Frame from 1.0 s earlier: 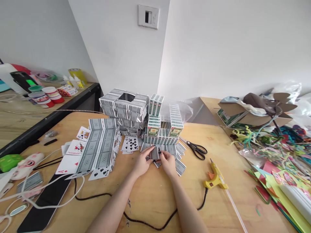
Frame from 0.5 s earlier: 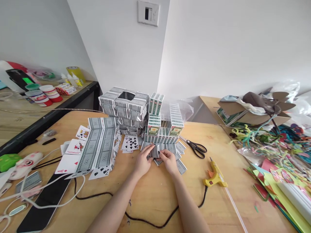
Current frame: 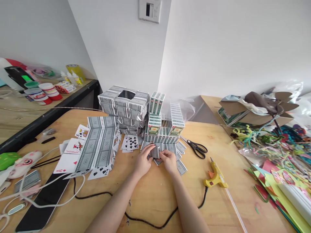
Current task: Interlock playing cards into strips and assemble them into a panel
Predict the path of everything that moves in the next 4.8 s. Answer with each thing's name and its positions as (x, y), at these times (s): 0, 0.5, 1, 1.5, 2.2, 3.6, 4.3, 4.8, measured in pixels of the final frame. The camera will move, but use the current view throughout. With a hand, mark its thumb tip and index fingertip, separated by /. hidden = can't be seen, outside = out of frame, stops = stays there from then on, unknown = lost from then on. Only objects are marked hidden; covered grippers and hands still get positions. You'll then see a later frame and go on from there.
left hand: (150, 158)/(156, 147) (150, 158)/(156, 147) (150, 157)/(158, 147) (154, 153)/(153, 151) (154, 155)/(152, 161) (137, 147)/(135, 141) (136, 148)/(134, 142) (132, 146)/(131, 142)
right hand: (159, 153)/(160, 157) (159, 154)/(159, 149) (157, 155)/(156, 149) (158, 152)/(155, 156) (159, 152)/(157, 161) (161, 152)/(162, 159) stops

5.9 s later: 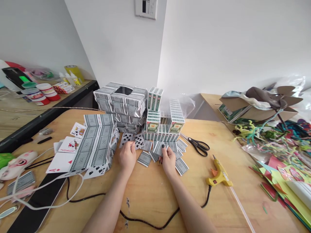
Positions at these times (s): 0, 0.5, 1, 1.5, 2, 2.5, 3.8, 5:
folded grey-backed playing card: (159, 149) (161, 149) (161, 149) (162, 149) (159, 151) (157, 153) (158, 154) (167, 148)
flat grey-backed playing card: (138, 141) (146, 146) (147, 145) (150, 149) (147, 150) (145, 152) (147, 152) (159, 140)
left hand: (134, 144)/(134, 144) (142, 146)/(142, 144) (145, 147)/(144, 144) (147, 150)/(148, 147) (146, 148)/(147, 145) (144, 149)/(146, 147) (144, 145)/(145, 143) (147, 149)/(145, 136)
right hand: (163, 147)/(163, 153) (164, 147)/(166, 143) (163, 148)/(165, 144) (163, 148)/(165, 143) (155, 156)/(158, 144) (153, 161)/(154, 147) (153, 161)/(154, 148) (162, 150)/(169, 141)

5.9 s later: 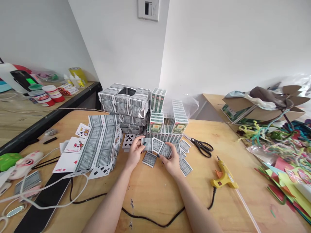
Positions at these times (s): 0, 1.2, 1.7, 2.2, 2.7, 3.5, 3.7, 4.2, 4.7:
flat grey-backed playing card: (157, 146) (153, 151) (154, 152) (155, 152) (156, 152) (157, 151) (158, 148) (158, 148) (162, 146)
folded grey-backed playing card: (147, 144) (146, 149) (147, 151) (151, 152) (152, 151) (152, 150) (152, 147) (152, 148) (160, 143)
flat grey-backed playing card: (140, 139) (140, 139) (140, 139) (140, 139) (140, 139) (140, 139) (140, 139) (139, 139) (161, 161)
left hand: (145, 145)/(145, 137) (144, 145)/(144, 143) (147, 146)/(147, 145) (150, 148)/(150, 146) (152, 149)/(151, 146) (152, 148)/(151, 143) (145, 144)/(146, 139) (144, 148)/(146, 141) (157, 154)/(163, 153)
right hand: (161, 156)/(165, 144) (160, 161)/(161, 147) (160, 161)/(161, 148) (160, 162)/(160, 148) (160, 161)/(161, 147) (161, 151)/(165, 145) (160, 151)/(166, 143) (160, 151)/(166, 146) (170, 151)/(167, 149)

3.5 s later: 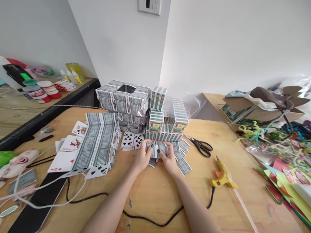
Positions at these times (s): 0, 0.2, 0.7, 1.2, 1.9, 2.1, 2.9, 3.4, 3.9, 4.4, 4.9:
folded grey-backed playing card: (163, 151) (164, 149) (164, 149) (163, 147) (149, 152) (146, 157) (147, 159) (144, 162) (140, 160) (140, 162) (137, 161)
flat grey-backed playing card: (156, 150) (157, 147) (157, 148) (161, 145) (144, 147) (146, 151) (147, 152) (149, 157) (144, 155) (145, 157) (143, 157)
folded grey-backed playing card: (151, 150) (151, 146) (151, 147) (159, 142) (139, 142) (147, 144) (147, 146) (153, 152) (149, 150) (151, 154) (148, 153)
flat grey-backed playing card: (138, 140) (138, 140) (138, 138) (162, 163) (157, 163) (162, 158) (166, 160) (170, 150) (164, 155) (166, 151) (163, 151)
left hand: (151, 147)/(150, 142) (144, 143)/(145, 138) (143, 147)/(145, 140) (156, 154)/(162, 153) (145, 151)/(146, 151) (144, 149)/(144, 146) (143, 149)/(143, 150) (145, 153)/(147, 150) (142, 151)/(142, 146) (142, 154)/(144, 149) (140, 152)/(142, 149)
right hand: (160, 151)/(164, 145) (159, 150)/(165, 142) (159, 150)/(165, 145) (169, 150)/(167, 148) (161, 154)/(159, 152) (163, 154)/(166, 148) (168, 154)/(173, 147) (172, 151)/(178, 150) (171, 152)/(169, 156) (167, 156)/(171, 150) (168, 154)/(169, 146)

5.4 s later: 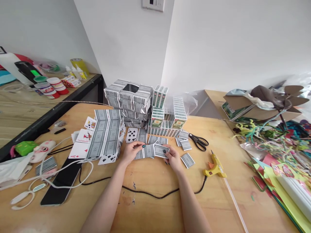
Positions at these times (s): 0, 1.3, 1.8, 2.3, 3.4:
flat grey-backed playing card: (161, 151) (161, 154) (160, 154) (159, 154) (156, 141)
left hand: (143, 146)/(144, 145) (149, 150)/(150, 145) (149, 150)/(149, 148) (149, 150)/(149, 148) (142, 143)/(143, 140)
right hand: (165, 152)/(163, 147) (164, 153)/(162, 148) (162, 153)/(159, 149) (160, 153)/(158, 150) (163, 149)/(165, 147)

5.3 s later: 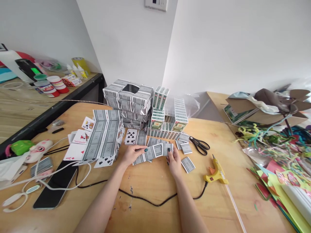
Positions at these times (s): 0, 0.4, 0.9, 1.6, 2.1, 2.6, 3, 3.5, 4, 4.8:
folded grey-backed playing card: (139, 158) (138, 158) (139, 158) (139, 158) (137, 158) (137, 158) (137, 158) (135, 158) (147, 164) (142, 149)
flat grey-backed playing card: (144, 156) (143, 156) (144, 156) (145, 156) (143, 157) (142, 157) (142, 157) (141, 158) (151, 160) (146, 153)
folded grey-backed playing card: (150, 153) (148, 154) (150, 154) (151, 154) (149, 156) (148, 156) (148, 156) (147, 157) (156, 155) (150, 156)
flat grey-backed playing card: (158, 151) (157, 151) (156, 153) (157, 154) (155, 155) (155, 156) (154, 156) (153, 157) (160, 150) (155, 161)
folded grey-backed playing card: (168, 150) (167, 149) (166, 150) (163, 152) (162, 154) (161, 156) (161, 156) (160, 157) (166, 146) (159, 164)
left hand: (145, 150)/(147, 147) (145, 150)/(147, 148) (146, 151)/(148, 148) (146, 151)/(148, 149) (145, 151)/(147, 149) (144, 151)/(146, 150) (144, 151)/(146, 150) (144, 151)/(146, 150) (149, 154)/(152, 151) (141, 142)/(144, 137)

